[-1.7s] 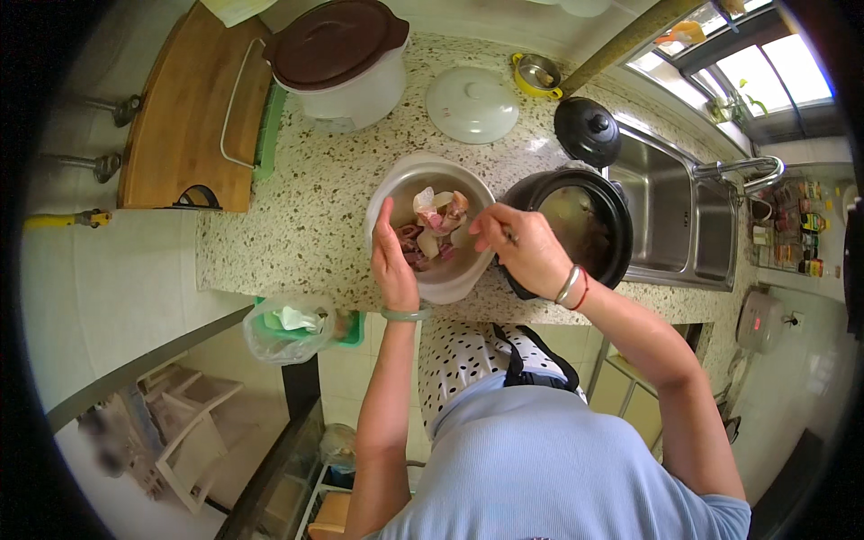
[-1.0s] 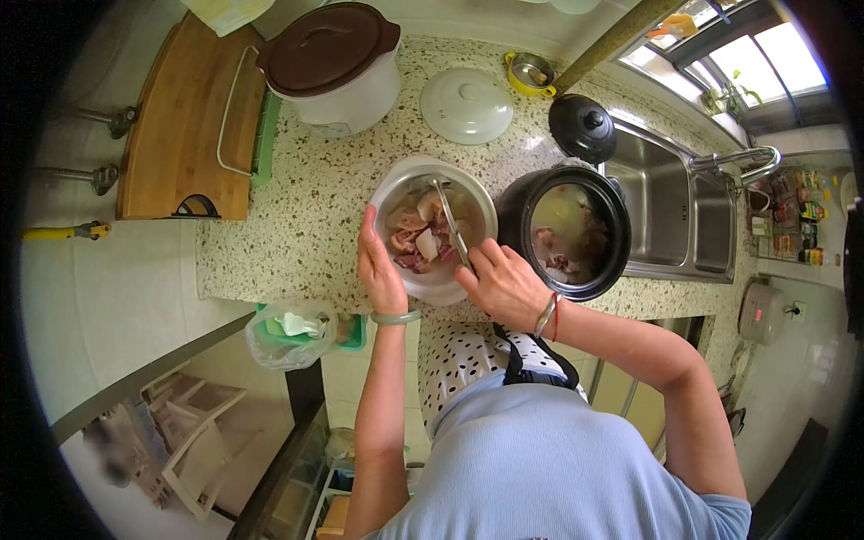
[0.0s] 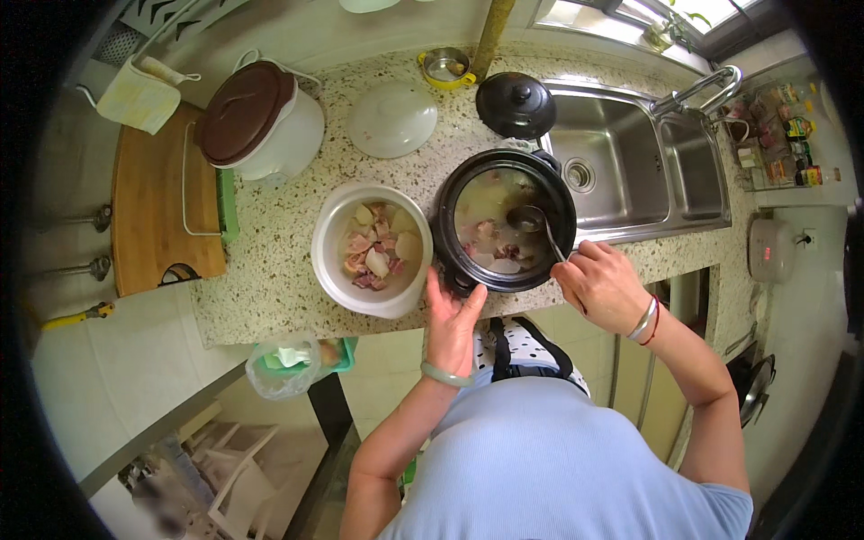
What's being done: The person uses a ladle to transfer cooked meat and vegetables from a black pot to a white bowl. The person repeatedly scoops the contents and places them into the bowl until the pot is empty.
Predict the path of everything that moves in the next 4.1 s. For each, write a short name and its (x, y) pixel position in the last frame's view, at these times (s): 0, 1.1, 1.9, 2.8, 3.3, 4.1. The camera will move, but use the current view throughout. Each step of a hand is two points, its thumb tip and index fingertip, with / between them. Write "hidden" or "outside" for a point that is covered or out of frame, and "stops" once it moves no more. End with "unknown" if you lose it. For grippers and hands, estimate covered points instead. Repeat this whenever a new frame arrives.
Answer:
metal ladle: (543, 227) (528, 248) (546, 233) (537, 237) (548, 235) (538, 227)
scoop of meat with a white vegetable slice: hidden hidden hidden (496, 257) (502, 252) (501, 228)
left hand: (482, 288)/(440, 257) (507, 292)/(448, 236) (512, 296)/(442, 241) (511, 295)/(442, 241) (510, 295)/(443, 241) (508, 285)/(445, 231)
right hand: (568, 279)/(566, 276) (552, 288)/(554, 280) (564, 236)/(563, 246) (560, 226)/(557, 242) (586, 217)/(575, 235) (594, 202)/(585, 225)

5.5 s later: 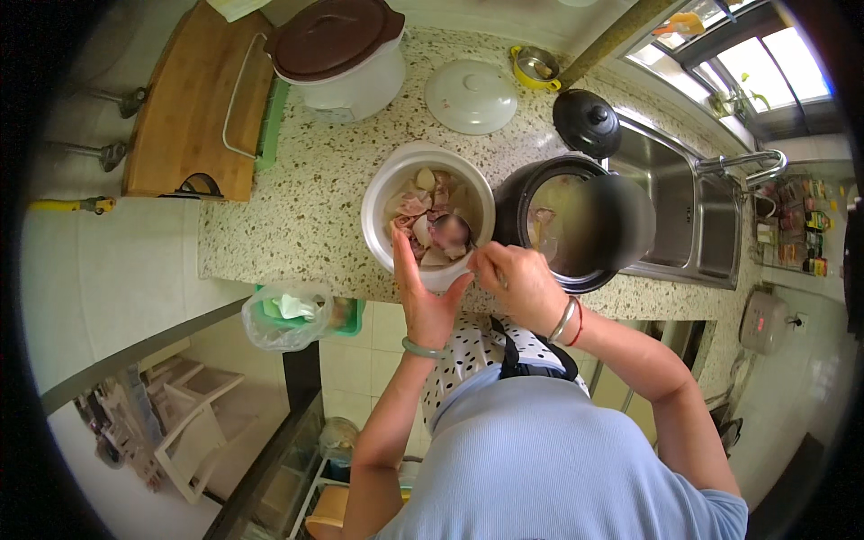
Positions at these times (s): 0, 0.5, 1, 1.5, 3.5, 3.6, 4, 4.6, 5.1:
metal ladle: (459, 243) (470, 226) (575, 202) (587, 250) (568, 249) (568, 248) (573, 250) (595, 255) (613, 248)
scoop of meat with white and yellow slices: hidden hidden hidden hidden (531, 231) (532, 232) (532, 237) (547, 243) (568, 234)
left hand: (469, 274)/(400, 230) (468, 276)/(405, 228) (521, 275)/(464, 210) unknown
right hand: (485, 263)/(482, 265) (492, 305)/(492, 292) (638, 252)/(615, 255) (595, 288)/(597, 289) (592, 255)/(578, 263) (593, 255)/(579, 263) (601, 255)/(586, 265) (634, 254)/(618, 268) (667, 246)/(647, 263)

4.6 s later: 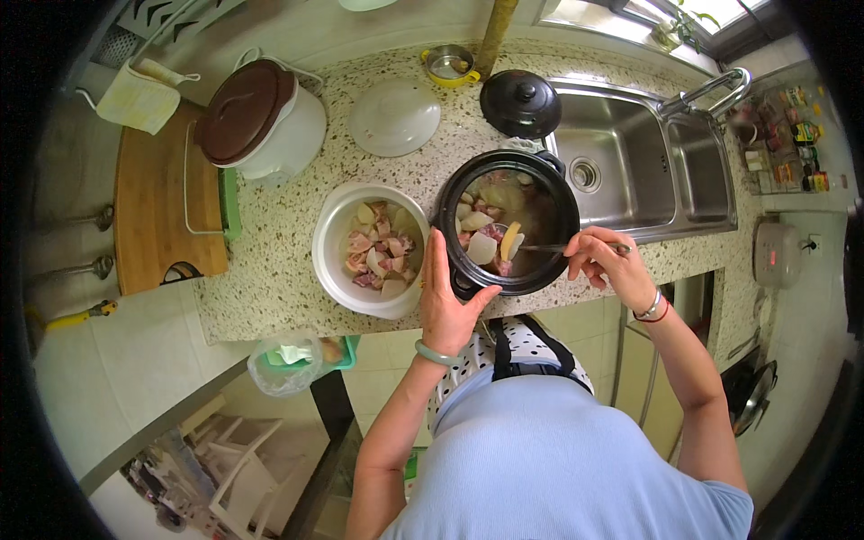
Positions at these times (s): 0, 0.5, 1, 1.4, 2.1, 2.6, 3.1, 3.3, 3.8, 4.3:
metal ladle: (540, 248) (554, 237) (553, 239) (561, 220) (402, 229) (392, 230) (390, 223) (391, 225) (387, 228) (381, 233)
scoop of meat with white and yellow slices: (495, 244) (510, 232) (509, 233) (507, 215) (383, 244) (385, 241) (393, 248) (393, 248) (393, 248) hidden
left hand: (497, 288)/(437, 229) (500, 290)/(440, 226) (498, 290)/(440, 227) (492, 290)/(427, 227) (359, 287)/(346, 275) (360, 277)/(353, 268) (368, 265)/(359, 254) (378, 260)/(366, 238) (371, 256)/(364, 236) (364, 262)/(363, 244)
right hand: (584, 236)/(570, 255) (615, 219)/(598, 244) (618, 220)/(602, 243) (644, 201)/(627, 225) (442, 205)/(436, 226) (444, 267)/(435, 261) (453, 270)/(438, 259) (450, 272)/(440, 264) (425, 264)/(423, 258) (415, 273)/(410, 267)

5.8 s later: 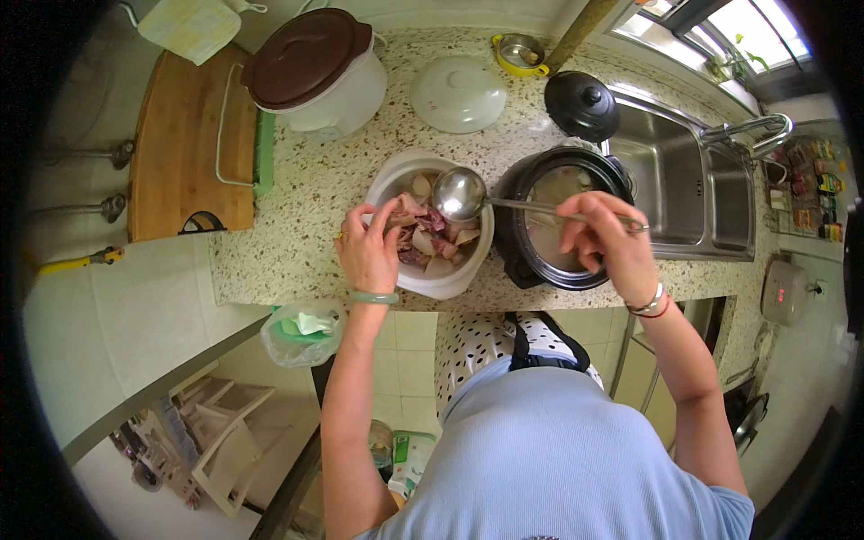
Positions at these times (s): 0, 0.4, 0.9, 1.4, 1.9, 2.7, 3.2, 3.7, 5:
metal ladle: (497, 201) (600, 206) (579, 218) (569, 227) (567, 238) (588, 241) (599, 240) (577, 225) (561, 215)
left hand: (400, 226)/(392, 223) (476, 220)/(470, 207) (523, 247)/(495, 207) (518, 249)/(496, 211) stops
right hand: (591, 199)/(565, 214) (636, 244)/(630, 243) (588, 272)/(595, 272) (593, 234)/(585, 240) (595, 231)/(582, 244) (618, 237)/(604, 251) (636, 233)/(620, 250) (585, 267)/(589, 265) (587, 212)/(572, 224)

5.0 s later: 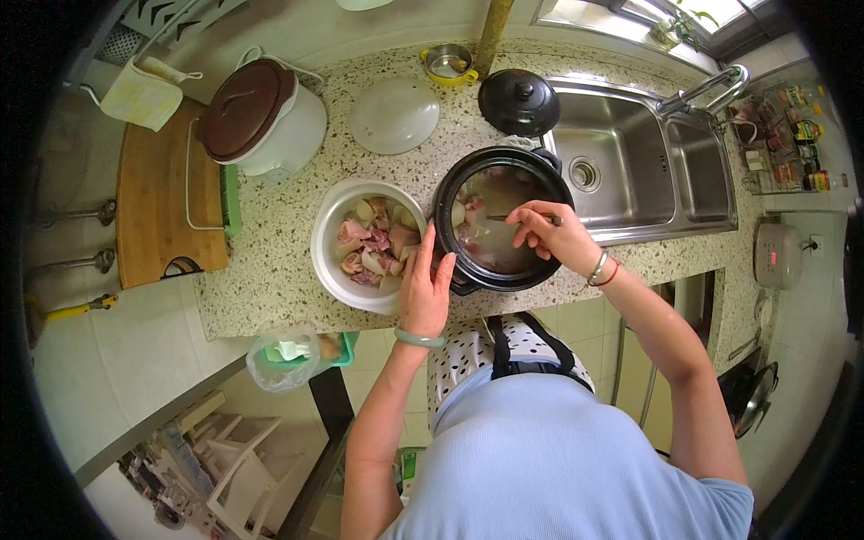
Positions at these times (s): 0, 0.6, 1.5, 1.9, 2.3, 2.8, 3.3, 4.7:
metal ladle: (497, 217) (504, 220) (542, 225) (487, 220) (385, 261) (370, 261) (371, 233) (487, 211)
scoop of pale vegetable chunks and meat: (466, 213) (468, 210) (496, 216) (435, 215) (357, 256) (359, 269) stops
left hand: (452, 254)/(430, 222) (453, 255)/(430, 221) (429, 248)/(423, 223) (351, 255)/(355, 225) (315, 288)/(316, 263) (320, 289)/(319, 268) (333, 276)/(329, 255) (461, 257)/(433, 216)
right hand: (523, 210)/(511, 224) (547, 212)/(532, 226) (611, 216)/(592, 235) (565, 195)/(546, 219) (418, 244)/(409, 260) (411, 316)/(404, 309) (431, 288)/(421, 279) (501, 171)/(506, 187)

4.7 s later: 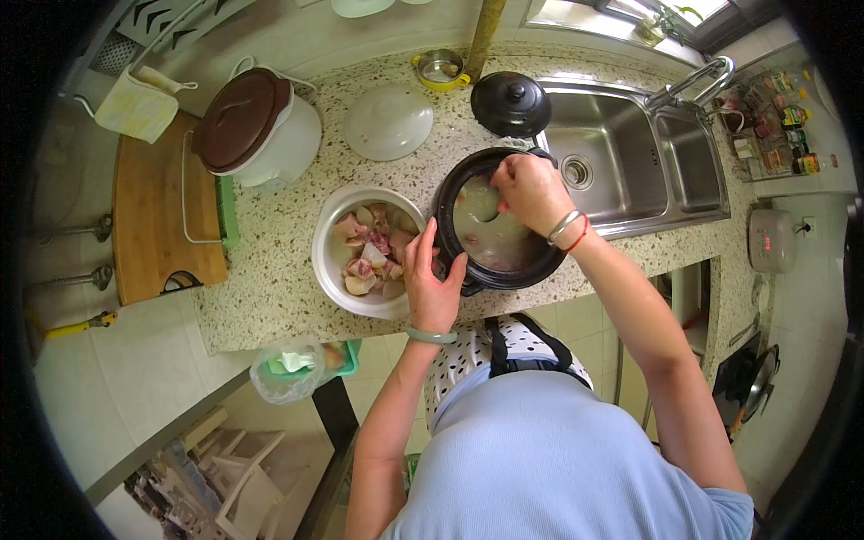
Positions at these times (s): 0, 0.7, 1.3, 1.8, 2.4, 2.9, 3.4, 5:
metal ladle: (486, 212) (487, 215) (482, 216) (490, 210) (517, 219) (532, 223) (484, 215) (386, 239)
small scoop of meat and onion: hidden hidden hidden (467, 206) (481, 208) (494, 211) (433, 211) (357, 246)
left hand: (463, 259)/(433, 220) (460, 260)/(432, 220) (461, 259)/(433, 220) (461, 257)/(433, 220) (454, 253)/(432, 221) (447, 244)/(435, 217) (399, 245)/(386, 219) (353, 283)/(341, 266)
right hand: (499, 172)/(503, 188) (500, 196)/(502, 204) (498, 196)/(494, 213) (532, 198)/(520, 216) (565, 211)/(550, 230) (592, 211)/(579, 232) (565, 178)/(549, 207) (433, 300)/(424, 289)

